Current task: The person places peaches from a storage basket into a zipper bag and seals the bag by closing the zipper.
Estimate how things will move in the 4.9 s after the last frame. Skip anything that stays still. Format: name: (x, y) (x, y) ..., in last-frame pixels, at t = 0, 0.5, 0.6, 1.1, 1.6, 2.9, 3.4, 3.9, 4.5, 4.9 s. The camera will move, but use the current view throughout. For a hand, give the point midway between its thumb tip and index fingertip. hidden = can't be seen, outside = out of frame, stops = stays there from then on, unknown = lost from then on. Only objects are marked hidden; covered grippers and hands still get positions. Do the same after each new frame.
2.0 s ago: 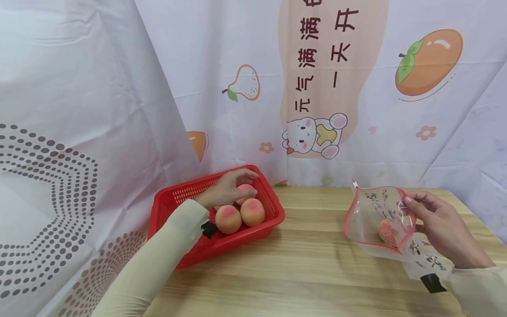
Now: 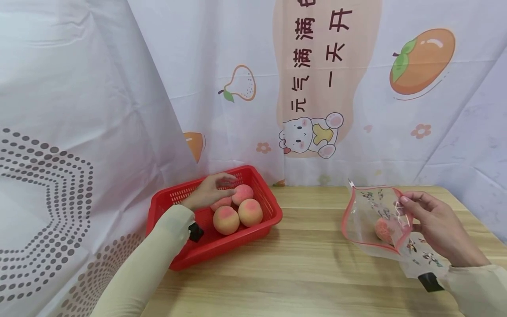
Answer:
left hand: (234, 186) (231, 186) (230, 186) (225, 187) (220, 189) (217, 195) (220, 196) (220, 197) (218, 194) (214, 191)

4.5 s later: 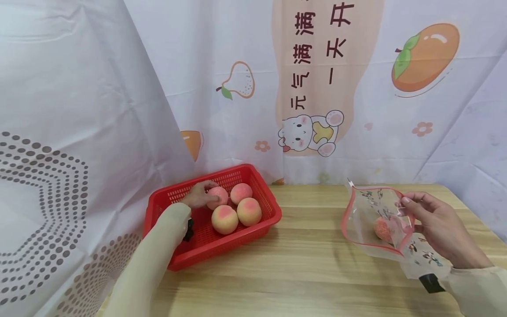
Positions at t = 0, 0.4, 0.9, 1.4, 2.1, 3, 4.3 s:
pink peach: (218, 197) (215, 195) (211, 190) (210, 188) (214, 184) (221, 183) (235, 186)
left hand: (216, 193) (212, 190) (208, 185) (206, 182) (211, 180) (218, 178) (233, 182)

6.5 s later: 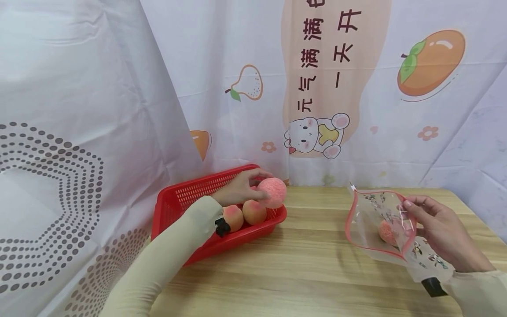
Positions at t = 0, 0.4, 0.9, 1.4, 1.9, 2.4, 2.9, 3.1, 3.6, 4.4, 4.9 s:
pink peach: (272, 193) (277, 195) (283, 197) (291, 199) (296, 201) (303, 204) (312, 207) (315, 207) (323, 209) (346, 215) (356, 218)
left hand: (271, 188) (277, 190) (283, 192) (292, 195) (297, 196) (305, 199) (313, 201) (316, 201) (324, 203) (347, 209) (359, 214)

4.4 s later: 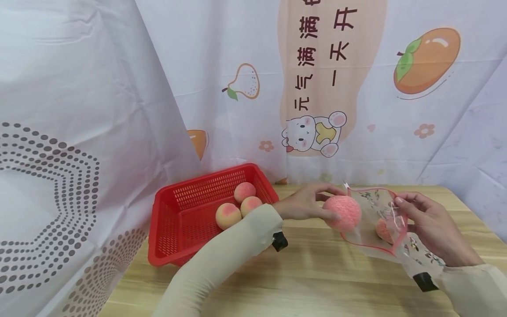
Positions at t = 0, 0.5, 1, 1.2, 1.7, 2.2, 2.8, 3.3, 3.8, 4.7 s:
pink peach: (342, 213) (353, 216) (359, 220) (371, 227) stops
left hand: (343, 208) (356, 212) (364, 216) (363, 208) (331, 190) (304, 188) (298, 188) (290, 186) (281, 187) (262, 186)
right hand: (398, 202) (398, 202) (398, 202) (399, 201) (408, 193) (406, 194) (407, 198) stops

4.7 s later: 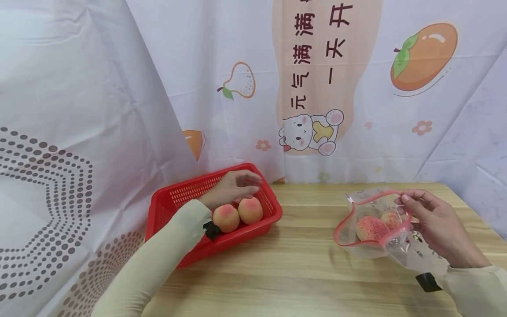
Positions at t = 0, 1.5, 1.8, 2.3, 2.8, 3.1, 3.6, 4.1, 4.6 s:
left hand: (259, 187) (238, 199) (236, 203) (233, 208) (229, 210) (227, 211) (226, 213) (226, 216) (224, 209)

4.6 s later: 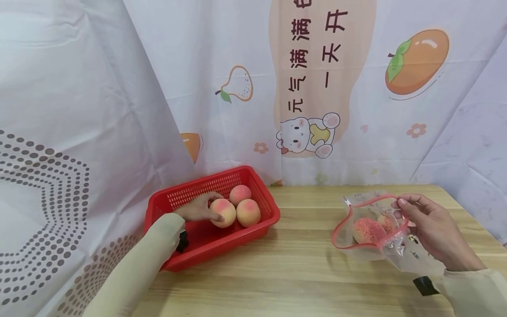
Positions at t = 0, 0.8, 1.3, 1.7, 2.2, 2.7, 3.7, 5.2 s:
yellow-pink peach: (223, 213) (224, 206) (226, 205) (227, 204) (229, 204) (237, 206) (245, 208) (267, 211)
left hand: (222, 212) (223, 205) (225, 203) (227, 202) (229, 202) (237, 205) (244, 206) (265, 208)

